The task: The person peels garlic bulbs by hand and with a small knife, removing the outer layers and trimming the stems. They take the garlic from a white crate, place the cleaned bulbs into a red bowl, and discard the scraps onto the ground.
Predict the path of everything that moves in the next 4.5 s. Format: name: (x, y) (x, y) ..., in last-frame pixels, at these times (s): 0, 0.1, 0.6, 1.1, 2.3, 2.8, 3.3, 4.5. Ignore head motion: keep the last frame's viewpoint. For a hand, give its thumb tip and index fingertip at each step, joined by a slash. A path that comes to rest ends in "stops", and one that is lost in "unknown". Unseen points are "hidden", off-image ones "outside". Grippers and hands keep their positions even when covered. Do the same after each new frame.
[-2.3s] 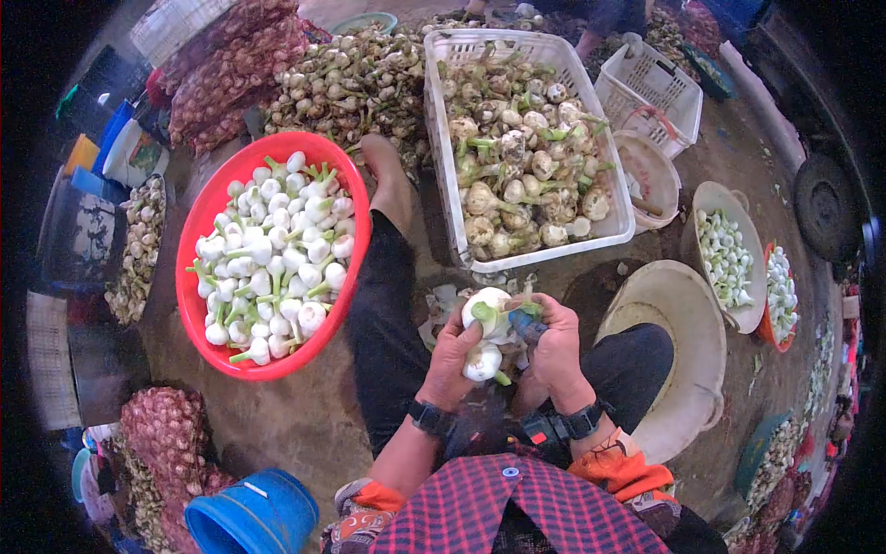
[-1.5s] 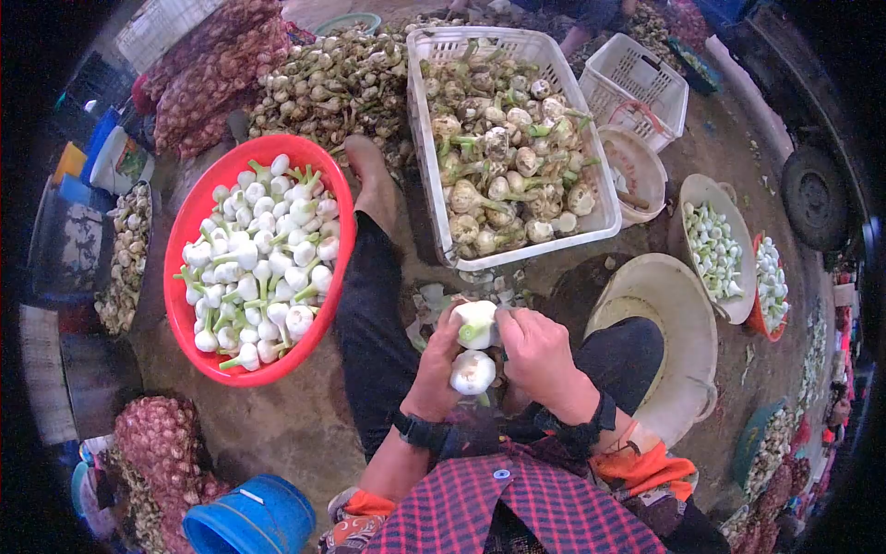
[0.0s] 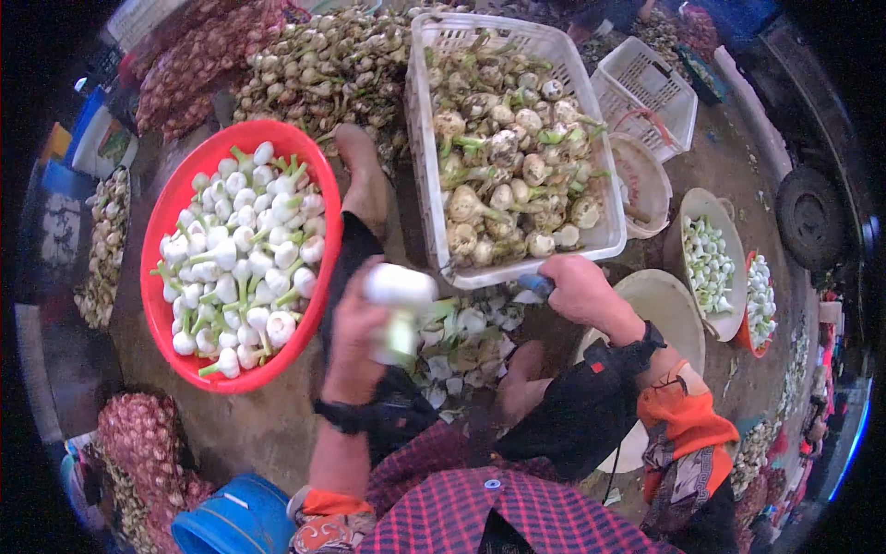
small blue-handled knife: (534, 284) (566, 241) (586, 224) (503, 321) (529, 346) (522, 337) (492, 375) (531, 356)
garlic bulb with green stem: (400, 288) (296, 256) hidden hidden hidden hidden hidden hidden
peeled white garlic bulb: (395, 339) (308, 300) hidden hidden hidden hidden hidden hidden
garlic bulb with green stem: hidden hidden hidden (476, 332) (461, 333) (453, 333) (453, 347) (403, 331)
left hand: (384, 308)/(386, 264) (283, 272)/(294, 243) (381, 274)/(400, 266) (501, 344)/(452, 306) (449, 340)/(458, 311) (415, 347)/(446, 311) (428, 326)/(454, 310) (391, 311)/(447, 279)
right hand: (557, 278)/(549, 272) (578, 244)/(567, 232) (586, 218)/(587, 195) (495, 312)/(497, 286) (527, 329)/(509, 315) (511, 340)/(504, 310) (490, 362)/(490, 350) (509, 352)/(496, 334)

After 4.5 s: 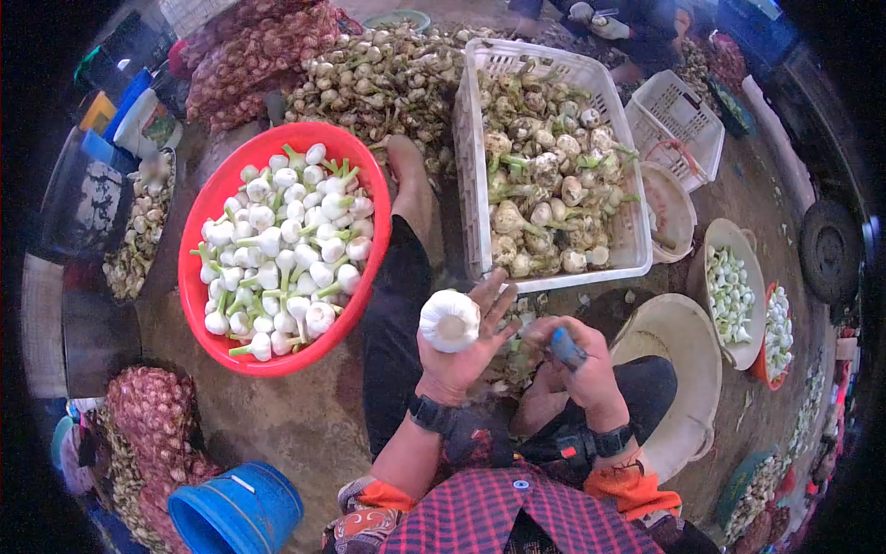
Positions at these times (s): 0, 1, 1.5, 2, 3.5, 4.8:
small blue-handled knife: (565, 348) (513, 331) (535, 305) (591, 175) (592, 326) (546, 338)
garlic bulb with green stem: (450, 320) (482, 320) (434, 299) (287, 214) hidden hidden
garlic bulb with green stem: hidden hidden hidden hidden (542, 319) (517, 359)
left hand: (441, 300)/(494, 277) (476, 321)/(482, 287) (397, 287)/(435, 264) (267, 210)/(282, 203) (522, 301)/(541, 301) (518, 374)/(527, 327)
right hand: (546, 342)/(535, 327) (522, 333)/(520, 315) (557, 318)/(542, 298) (602, 175)/(583, 151) (580, 321)/(580, 295) (552, 338)/(556, 328)

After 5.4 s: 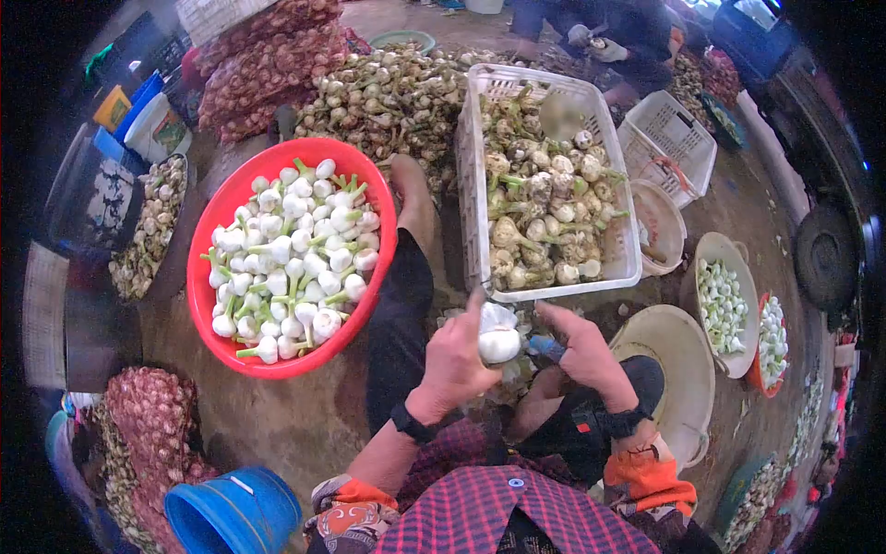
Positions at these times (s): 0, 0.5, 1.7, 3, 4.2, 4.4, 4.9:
small blue-handled knife: (544, 346) (564, 300) (546, 210) (541, 345) (516, 330) (519, 364) (545, 276)
garlic bulb with green stem: hidden hidden (540, 195) (505, 318) (489, 321) (456, 303) (343, 309)
left hand: (503, 364)/(484, 291) (489, 348)/(476, 294) (495, 278)/(485, 256) (508, 302)/(521, 298) (465, 290)/(497, 287) (435, 288)/(463, 278) (316, 295)/(336, 285)
right hand: (551, 350)/(540, 324) (555, 298)/(548, 290) (553, 215)/(544, 198) (537, 335)/(531, 314) (524, 333)/(516, 305) (519, 354)/(516, 340) (546, 281)/(534, 256)

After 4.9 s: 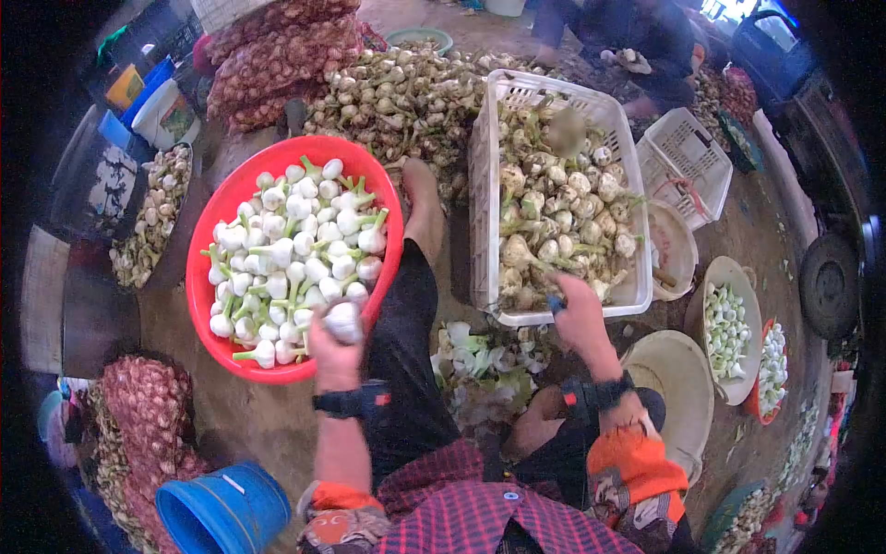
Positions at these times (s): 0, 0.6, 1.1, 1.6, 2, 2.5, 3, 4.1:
small blue-handled knife: (555, 303) (541, 324) (544, 363) (549, 374) (554, 379) (574, 354) (536, 382) (564, 337)
garlic bulb with long stem: (516, 252) (519, 325) (520, 365) (514, 362) (511, 370) (521, 370) (507, 361) (513, 383)
left hand: (315, 307)/(337, 298) (508, 357)/(489, 287) (539, 387)/(524, 332) (527, 382)/(515, 333) (520, 386)/(531, 352) (524, 383)/(534, 354) (513, 370)/(523, 349) (518, 398)/(504, 336)
right hand: (556, 308)/(546, 282) (557, 325)/(536, 300) (540, 361)/(541, 327) (547, 363)/(546, 342) (552, 374)/(542, 356) (566, 350)/(556, 336) (551, 383)/(541, 358) (557, 351)/(547, 330)

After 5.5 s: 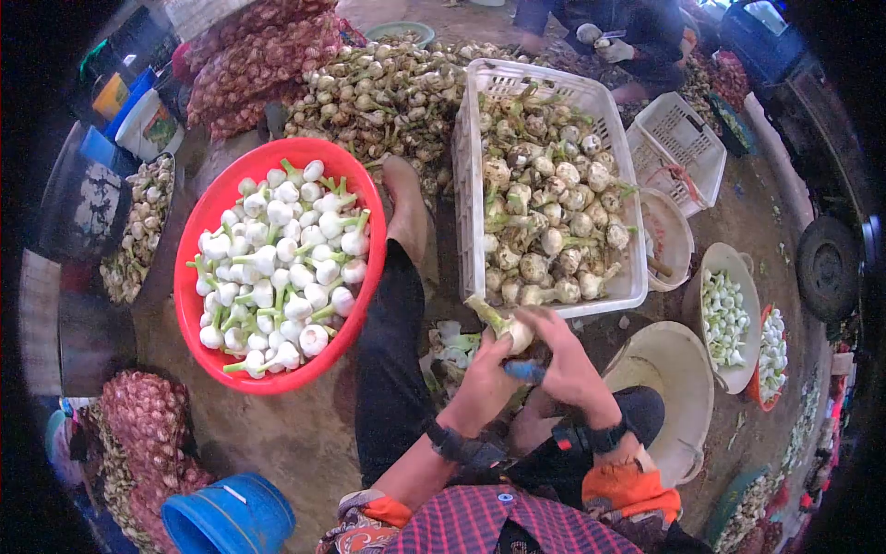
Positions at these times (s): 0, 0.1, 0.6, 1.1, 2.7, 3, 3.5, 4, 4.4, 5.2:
small blue-handled knife: (523, 370) (545, 372) (529, 378) (533, 382) (581, 384) (538, 365) (531, 269) (550, 262) (524, 341) (549, 383)
garlic bulb with green stem: (514, 334) (505, 349) (497, 375) (511, 369) (435, 345) (468, 342) (312, 276) hidden hidden hidden
large garlic bulb with thick green stem: hidden hidden hidden hidden hidden hidden hidden (508, 243) (511, 350) (505, 368)
left hand: (506, 339)/(515, 320) (515, 354)/(509, 325) (513, 393)/(507, 350) (488, 361)/(492, 352) (405, 321)/(445, 327) (445, 328)/(464, 315) (290, 282)/(311, 267) (487, 313)/(457, 261) (526, 357)/(504, 320) (514, 392)/(494, 333)
right hand: (525, 356)/(526, 307) (532, 372)/(532, 323) (522, 373)/(526, 336) (530, 380)/(535, 349) (575, 373)/(560, 365) (536, 369)/(521, 338) (540, 274)/(531, 251) (555, 265)/(545, 241) (524, 340)/(534, 311) (538, 379)/(531, 337)

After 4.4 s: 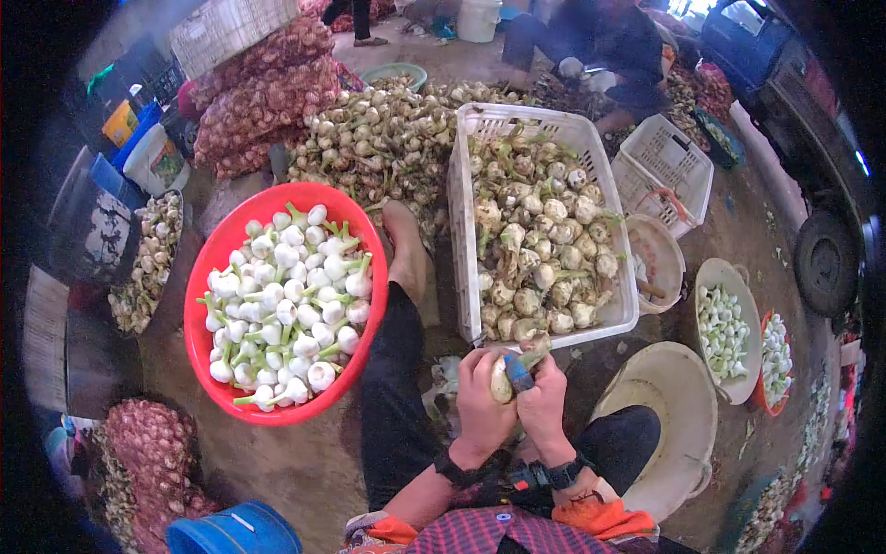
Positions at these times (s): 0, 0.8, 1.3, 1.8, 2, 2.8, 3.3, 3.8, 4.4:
small blue-handled knife: (516, 370) (540, 406) (543, 410) (561, 390) (540, 384) (509, 406) (509, 400) (604, 367) (507, 350)
large garlic bulb with thick green stem: (504, 378) (498, 394) (499, 417) (501, 399) (486, 402) (486, 405) (506, 437) (568, 362) (381, 339)
left hand: (518, 385)/(496, 351) (509, 416)/(487, 364) (481, 397)/(513, 391) (472, 397)/(503, 379) (449, 401)/(493, 380) (486, 408)/(501, 389) (495, 417)/(512, 420) (505, 426)/(495, 410) (381, 342)/(376, 323)
right hand: (516, 369)/(525, 342) (530, 403)/(521, 366) (530, 406)/(521, 389) (557, 375)/(544, 359) (539, 385)/(534, 377) (517, 409)/(517, 400) (517, 407)/(502, 375) (608, 349)/(582, 337) (502, 351)/(503, 316)

